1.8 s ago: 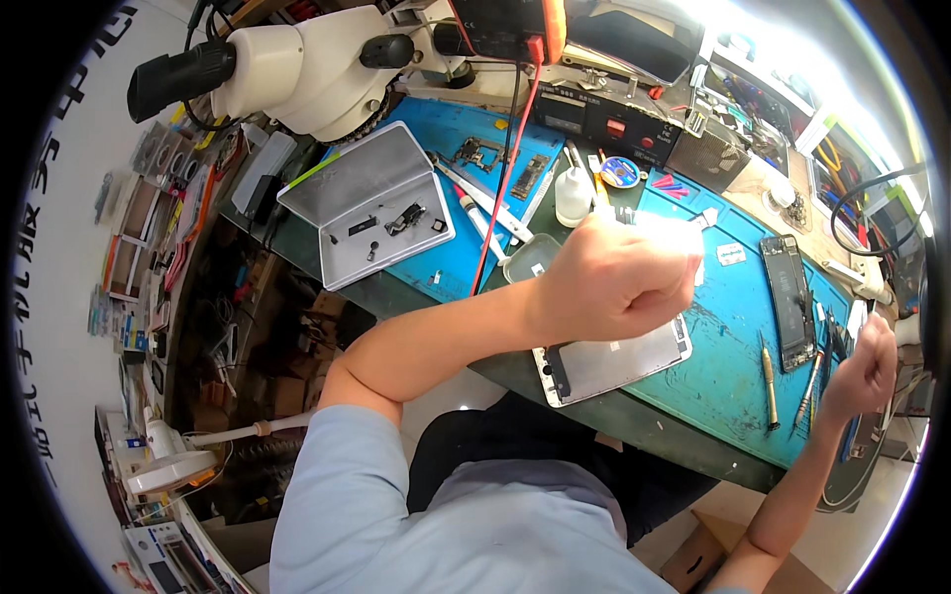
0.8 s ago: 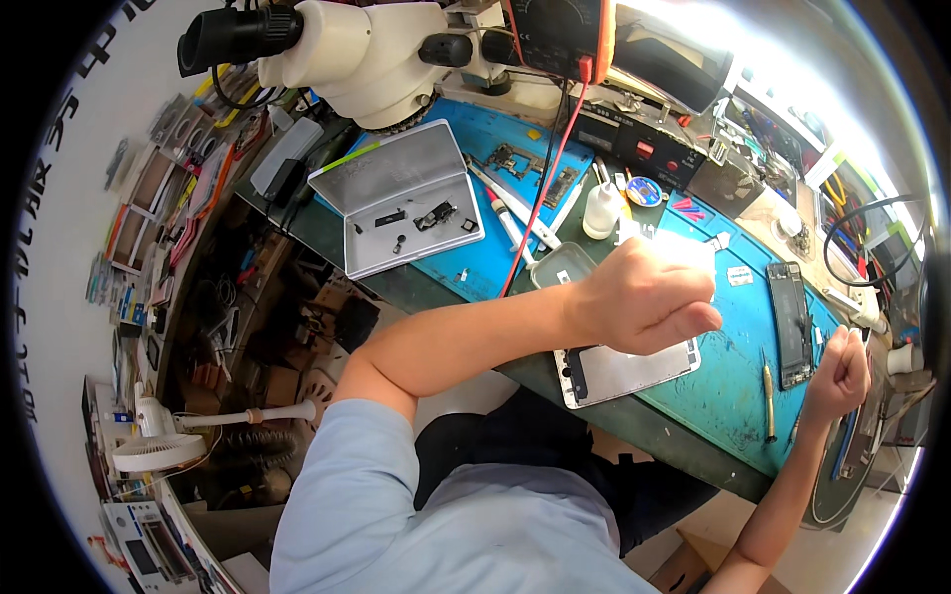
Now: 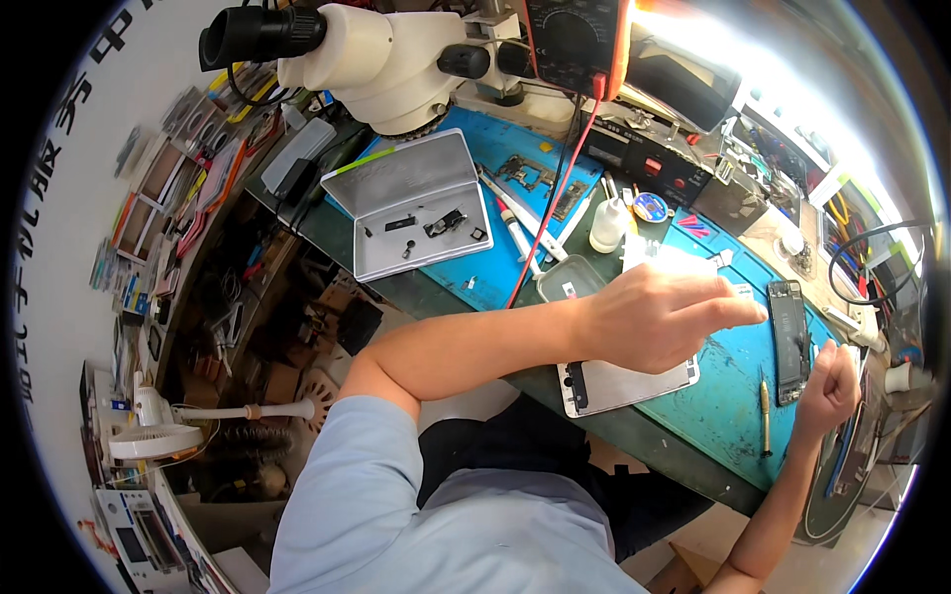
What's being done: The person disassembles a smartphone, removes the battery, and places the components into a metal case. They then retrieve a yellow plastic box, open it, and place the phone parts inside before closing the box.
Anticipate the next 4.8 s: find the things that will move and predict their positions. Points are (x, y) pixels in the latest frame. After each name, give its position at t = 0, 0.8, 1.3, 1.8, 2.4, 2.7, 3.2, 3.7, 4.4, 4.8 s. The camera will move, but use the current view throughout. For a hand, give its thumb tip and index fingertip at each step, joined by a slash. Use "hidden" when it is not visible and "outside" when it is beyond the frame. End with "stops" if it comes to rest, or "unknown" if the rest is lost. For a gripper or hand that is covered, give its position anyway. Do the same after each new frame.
opened black smartphone body: (789, 340) (789, 340) (796, 333) (776, 342) (741, 341) stops
left hand: (697, 316)/(760, 309) (684, 318)/(738, 322) (675, 330)/(734, 330) (712, 336)/(723, 292) (702, 317)/(714, 299) stops
right hand: (831, 343)/(826, 385) (806, 328)/(823, 320) (769, 353)/(814, 319) (746, 387)/(765, 306) (743, 355)/(737, 322) (747, 354)/(741, 321) (739, 362)/(738, 343) (741, 357)/(749, 324) (737, 360)/(739, 323) (733, 361)/(736, 323)

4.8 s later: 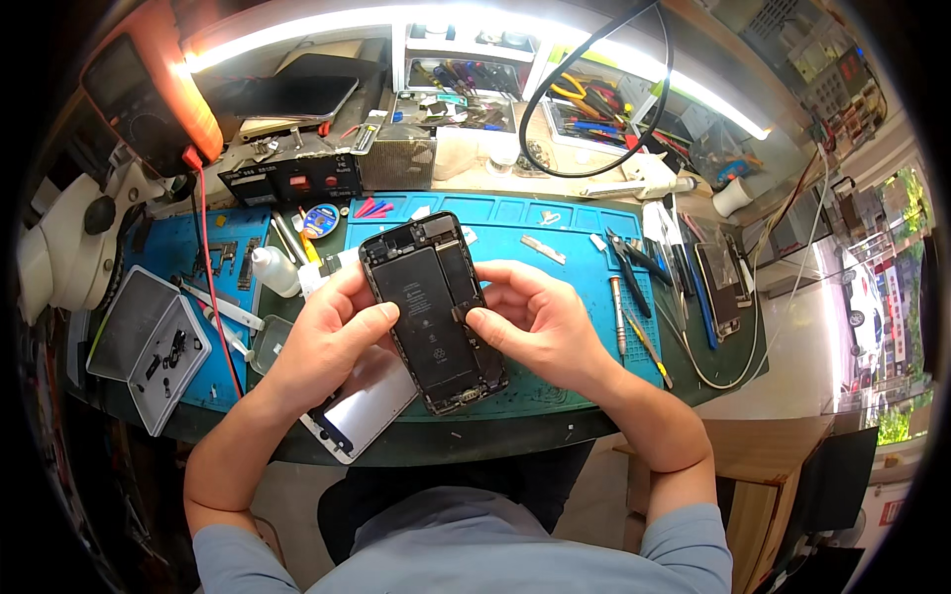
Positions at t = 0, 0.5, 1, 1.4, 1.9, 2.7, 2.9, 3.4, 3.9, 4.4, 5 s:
opened black smartphone body: (432, 312) (434, 318) (434, 318) (433, 318) (435, 327) (435, 324) (432, 321) (422, 300) (519, 245) (546, 232) (555, 247)
left hand: (395, 308)/(412, 272) (393, 309)/(412, 276) (387, 302)/(409, 270) (385, 303)/(406, 270) (391, 303)/(407, 271) (393, 304)/(405, 270) (384, 305)/(403, 269) (363, 284)/(380, 255) (339, 247)/(366, 221) (249, 227)/(256, 163) (370, 454)/(325, 389)
right hand: (474, 320)/(460, 278) (470, 322)/(457, 278) (482, 317)/(470, 271) (485, 334)/(488, 311) (487, 335)/(488, 313) (479, 318)/(487, 312) (477, 316)/(481, 292) (475, 308)/(460, 295) (561, 234)/(545, 215) (581, 221)/(572, 210) (589, 223)/(575, 219)

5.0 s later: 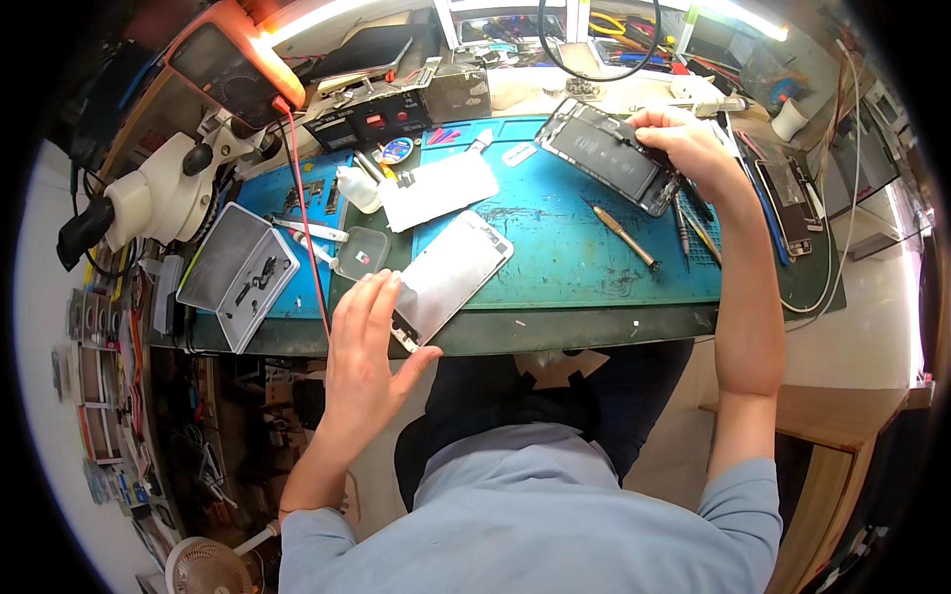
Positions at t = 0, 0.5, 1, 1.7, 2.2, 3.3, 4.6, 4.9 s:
opened black smartphone body: (609, 156) (554, 278) (448, 368) (568, 318) (576, 294) (568, 293) stops
gold precision screwdriver: (623, 236) (623, 236) (623, 236) (643, 206) (595, 197) (544, 199) (595, 142) (597, 143)
left hand: (437, 349)/(396, 274) (447, 368)/(376, 302) (416, 383)/(404, 329) (535, 289)/(559, 267) (557, 266)/(565, 252) (369, 252)/(361, 248) (259, 237)/(257, 221) (418, 233)/(425, 170)
right hand: (639, 134)/(627, 133) (597, 287)/(590, 256) (485, 403)/(483, 375) (667, 227)/(662, 210) (633, 204)/(620, 194) (605, 195)/(586, 188) (634, 149)/(621, 138) (633, 152)/(620, 141)

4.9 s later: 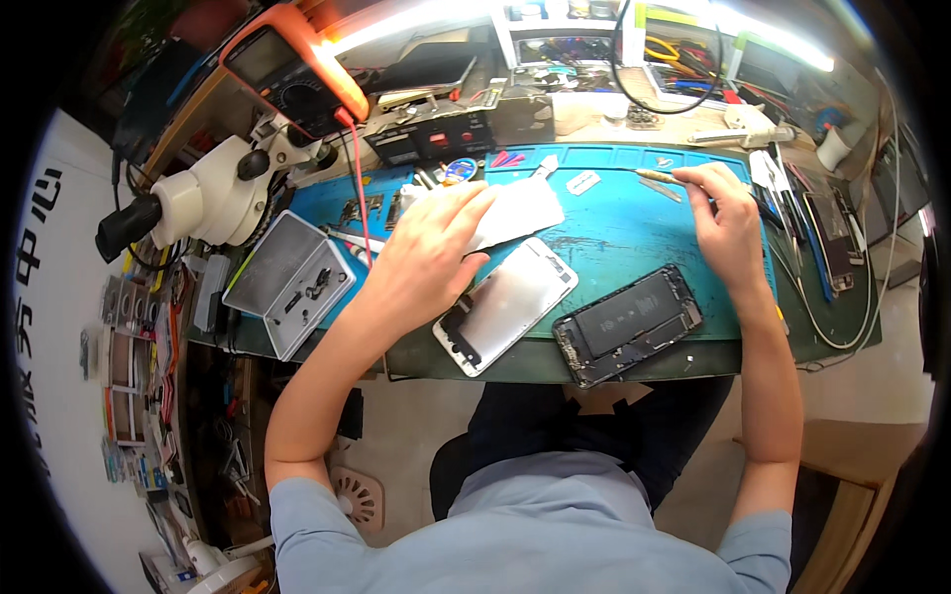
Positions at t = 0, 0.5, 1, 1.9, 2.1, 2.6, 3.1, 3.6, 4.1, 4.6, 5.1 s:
gold precision screwdriver: (661, 177) (666, 172) (654, 182) (661, 185) (658, 185) (659, 186) (659, 187) (660, 183) (638, 221) (626, 231) (640, 234)
thin silver metal backplate: (514, 211) (503, 208) (290, 314) (288, 304) (305, 293) stops
left hand: (481, 257)/(494, 195) (468, 262)/(476, 161) (281, 358)/(248, 302) (289, 337)/(264, 289) (304, 327)/(287, 293) (312, 282)/(310, 275) (308, 297)/(316, 281) (303, 303)/(316, 279) (558, 388)/(558, 308) (588, 386)/(611, 293) (595, 387)/(623, 292)
right hand: (693, 185)/(681, 174) (699, 183)/(687, 171) (691, 187)/(680, 175) (693, 187)/(683, 177) (691, 188)/(682, 179) (692, 188)/(682, 179) (691, 188)/(683, 179) (690, 189)/(682, 181) (666, 219)/(654, 206) (648, 232)/(645, 222) (697, 180)/(693, 168)

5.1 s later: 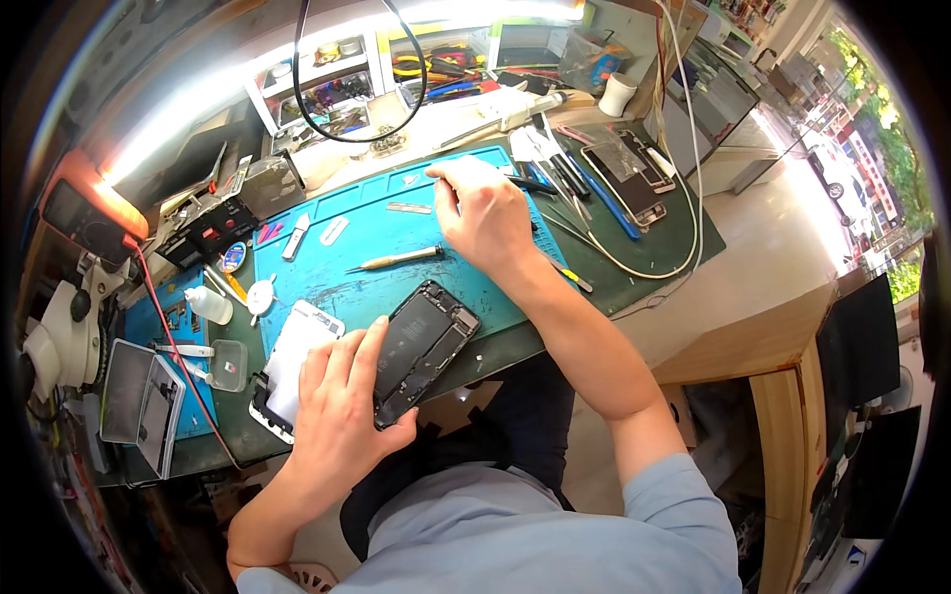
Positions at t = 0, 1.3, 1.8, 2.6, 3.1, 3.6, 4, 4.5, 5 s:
opened black smartphone body: (419, 349) (419, 349) (419, 349) (419, 349) (432, 355) (390, 334) (359, 343) (330, 366) (167, 433)
black display panel with silver back: (624, 175) (631, 160) (642, 151) (498, 239) (510, 250) (354, 282) (353, 342) (324, 371) (161, 441)
left hand: (403, 415)/(383, 324) (412, 430)/(357, 348) (420, 415)/(368, 330) (425, 401)/(388, 292) (420, 364)/(428, 331) (413, 376)/(407, 329) (388, 389)/(401, 322) (358, 374)/(365, 341) (160, 448)/(161, 435)
right hand: (441, 185)/(436, 175) (662, 160)/(661, 152) (665, 170)/(655, 170) (575, 193)/(465, 230) (565, 217)/(481, 244) (407, 353)/(406, 262) (403, 378)/(387, 300) (389, 414)/(369, 332) (369, 327)/(374, 256)

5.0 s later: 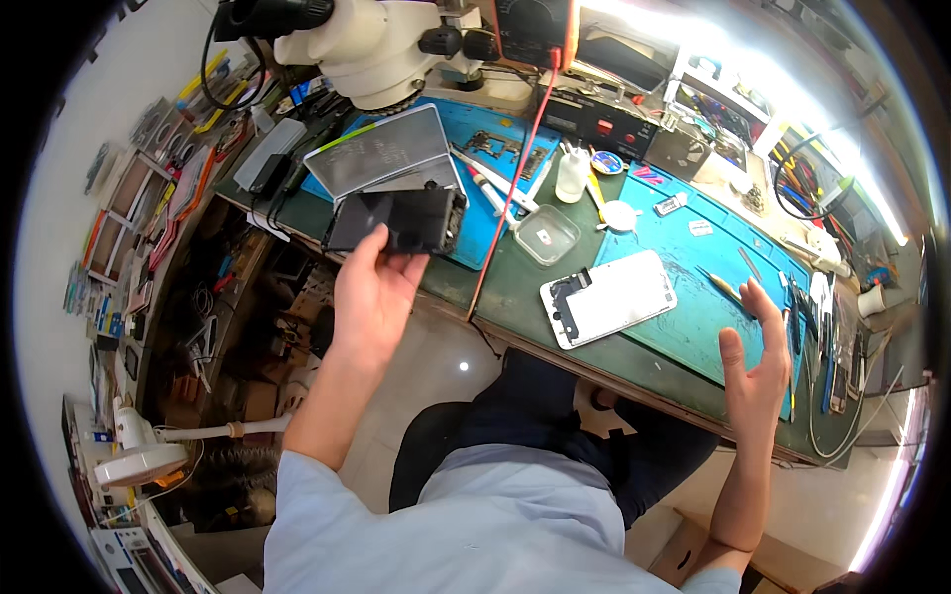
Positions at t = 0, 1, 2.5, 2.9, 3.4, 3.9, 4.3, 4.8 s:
opened black smartphone body: (404, 221) (315, 274) (396, 197) (388, 202) (393, 204) hidden hidden hidden
black display panel with silver back: (389, 221) (308, 274) (395, 195) (385, 201) (388, 203) hidden hidden hidden
hinged metal case with green and white lid: (386, 168) (386, 168) (386, 168) (386, 168) (386, 168) (403, 203) (405, 202) (411, 195)
left hand: (383, 226)/(393, 216) (295, 291)/(301, 270) (306, 197)/(326, 197) (335, 235)/(332, 204) (316, 193)/(298, 155) (344, 227)/(345, 200) (381, 252)/(397, 206) (430, 235)/(435, 180)
right hand: (723, 328)/(750, 285) (400, 211)/(412, 185) (464, 183)/(458, 186) (451, 189)/(454, 191) (480, 198)/(470, 184) (492, 214)/(480, 196) (502, 229)/(492, 208) (633, 215)/(626, 193)

